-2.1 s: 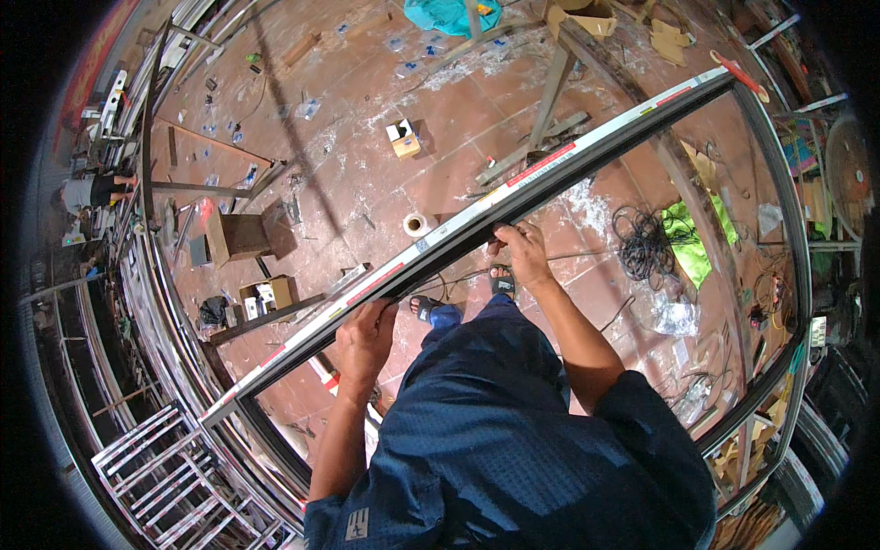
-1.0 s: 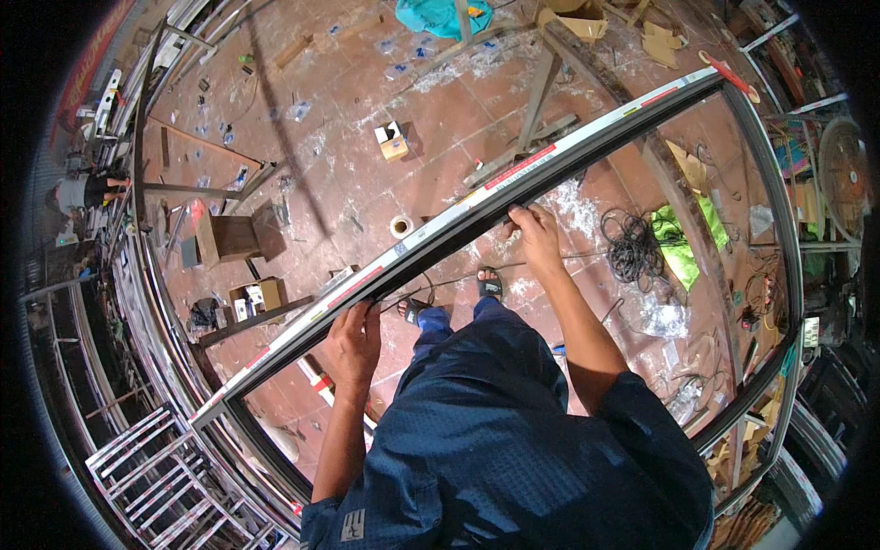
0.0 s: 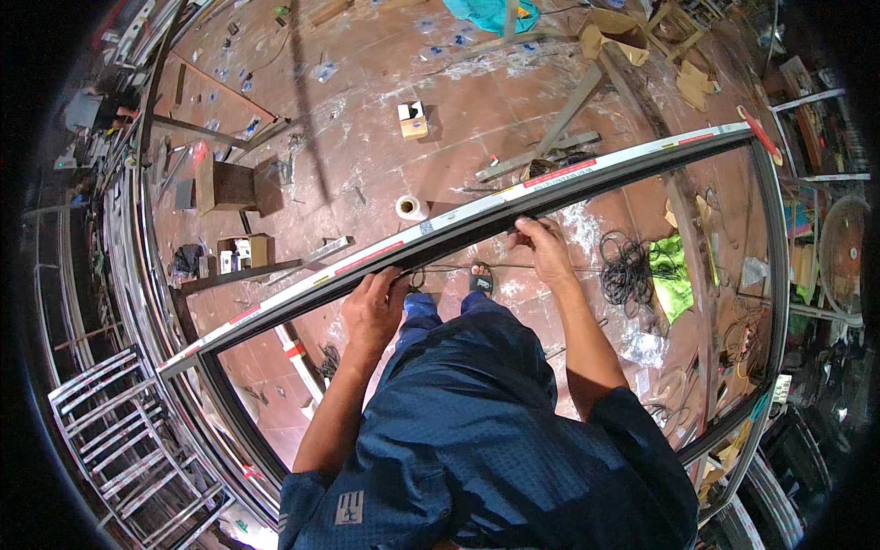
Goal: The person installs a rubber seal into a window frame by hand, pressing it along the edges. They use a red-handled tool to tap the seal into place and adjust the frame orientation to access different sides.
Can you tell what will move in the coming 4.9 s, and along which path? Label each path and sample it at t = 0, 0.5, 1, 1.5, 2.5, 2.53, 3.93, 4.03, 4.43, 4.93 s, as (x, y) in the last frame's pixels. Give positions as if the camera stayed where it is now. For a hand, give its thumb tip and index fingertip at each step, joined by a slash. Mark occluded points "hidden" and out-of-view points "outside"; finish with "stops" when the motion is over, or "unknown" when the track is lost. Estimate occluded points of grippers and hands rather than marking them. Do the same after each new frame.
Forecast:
black rubber seal strip: (506, 231) (483, 243) (454, 266) (442, 266) (421, 271) (416, 272) (381, 285) (378, 285) (369, 289) (359, 291)
left hand: (403, 280)/(399, 272) (412, 271)/(407, 263) (415, 270)/(411, 263) (415, 269)/(412, 263) (402, 286)/(396, 273) (393, 289)/(386, 277) (336, 311)/(329, 303) stops
right hand: (519, 220)/(511, 227) (502, 227)/(493, 232) (478, 235)/(469, 240) (464, 244)/(456, 245) (441, 255)/(434, 257) (440, 254)/(434, 258) (415, 266)/(406, 266) (411, 266)/(401, 268) (394, 275)/(386, 275) (377, 282)/(370, 278)

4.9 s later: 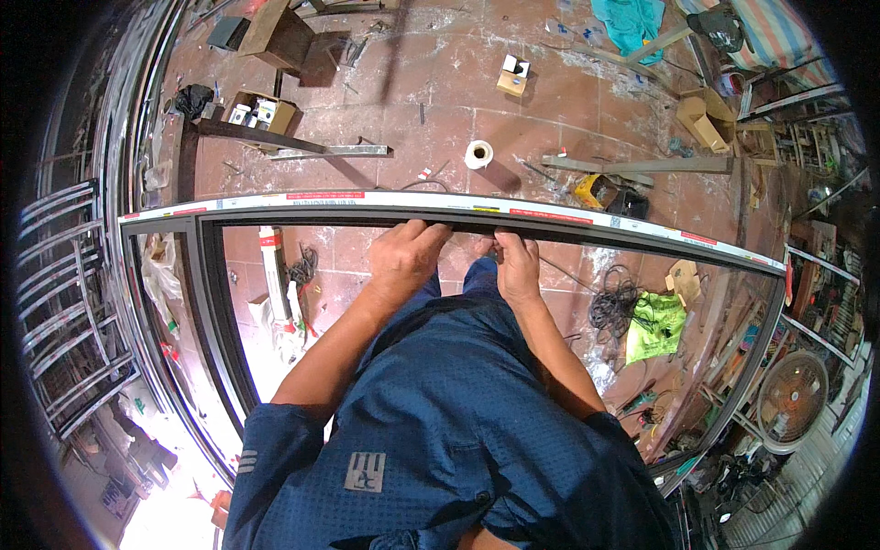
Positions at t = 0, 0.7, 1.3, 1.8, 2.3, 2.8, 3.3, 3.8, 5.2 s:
black rubber seal strip: (476, 232) (455, 235) (441, 234) (435, 234) (411, 231) (393, 228) (391, 228) (373, 228) (345, 227)
left hand: (442, 239)/(444, 230) (404, 235)/(405, 226) (405, 239)/(411, 228) (402, 241)/(410, 227) (342, 228)/(340, 222) (342, 229)/(342, 221) (348, 231)/(347, 227) (347, 233)/(348, 228) (296, 229)/(294, 222)
right hand: (497, 232)/(488, 224) (485, 232)/(476, 224) (467, 232)/(453, 227) (458, 228)/(444, 229) (447, 223)/(431, 224) (428, 222)/(415, 222) (421, 224)/(409, 220) (399, 224)/(390, 220) (378, 219)/(370, 217)

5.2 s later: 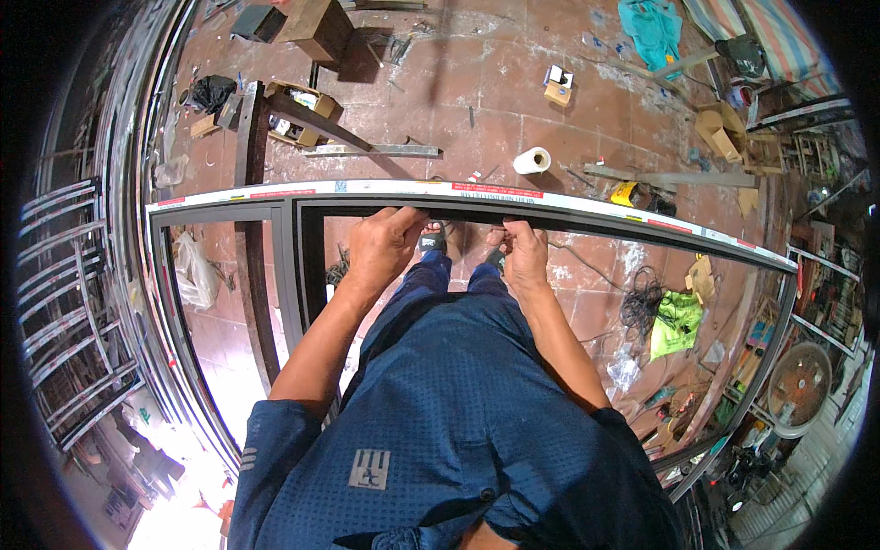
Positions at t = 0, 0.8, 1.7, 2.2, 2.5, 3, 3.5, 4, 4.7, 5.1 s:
black rubber seal strip: (478, 224) (459, 222) (439, 222) (422, 222) (421, 222) (417, 219) (407, 219) (410, 221) (427, 218) (428, 221)
left hand: (424, 223)/(420, 216) (423, 223)/(422, 215) (423, 225)/(421, 221) (388, 227)/(388, 217) (389, 223)/(390, 217) (390, 222)/(390, 216) (388, 218)/(386, 215) (399, 225)/(392, 220) (419, 246)/(415, 215) (423, 248)/(421, 216)
right hand: (508, 219)/(498, 216) (487, 219)/(475, 215) (454, 219)/(446, 216) (449, 218)/(440, 211) (446, 215)/(438, 209) (439, 214)/(427, 214) (419, 215)/(412, 214) (420, 212)/(412, 219) (433, 205)/(423, 211) (439, 210)/(436, 208)

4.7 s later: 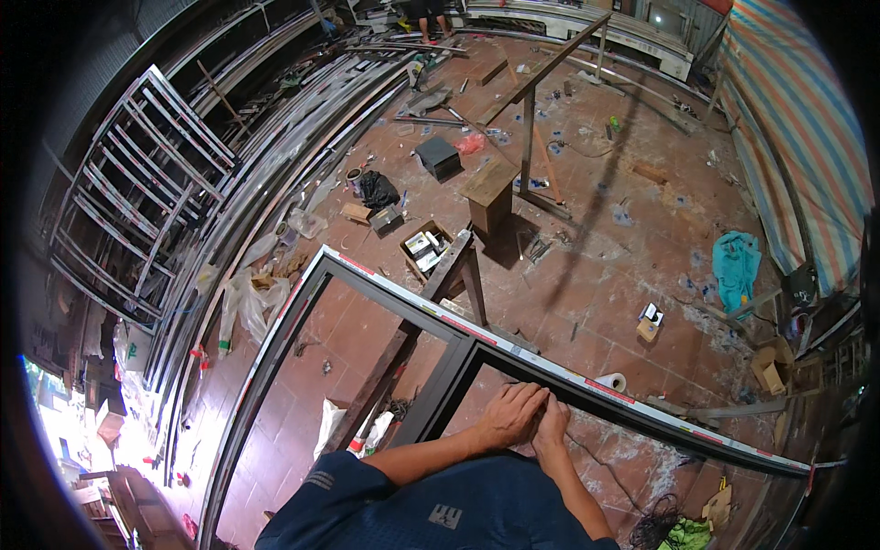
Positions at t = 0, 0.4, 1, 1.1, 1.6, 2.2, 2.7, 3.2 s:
black rubber seal strip: (546, 397) (544, 400) (552, 402) (553, 401) (564, 407) (582, 414) (590, 419) (594, 422)
left hand: (535, 414)/(546, 391) (535, 416)/(547, 394) (543, 423)/(553, 399) (547, 425)/(555, 399) (560, 428)/(566, 403) (571, 436)/(577, 416) (575, 446)/(582, 429) (578, 452)/(591, 432)
right hand: (550, 390)/(540, 392) (553, 395)/(550, 393) (556, 397)/(552, 396) (558, 399)/(553, 396) (570, 402)/(564, 401) (586, 409)/(578, 408) (594, 414)/(589, 410) (597, 416)/(589, 416)

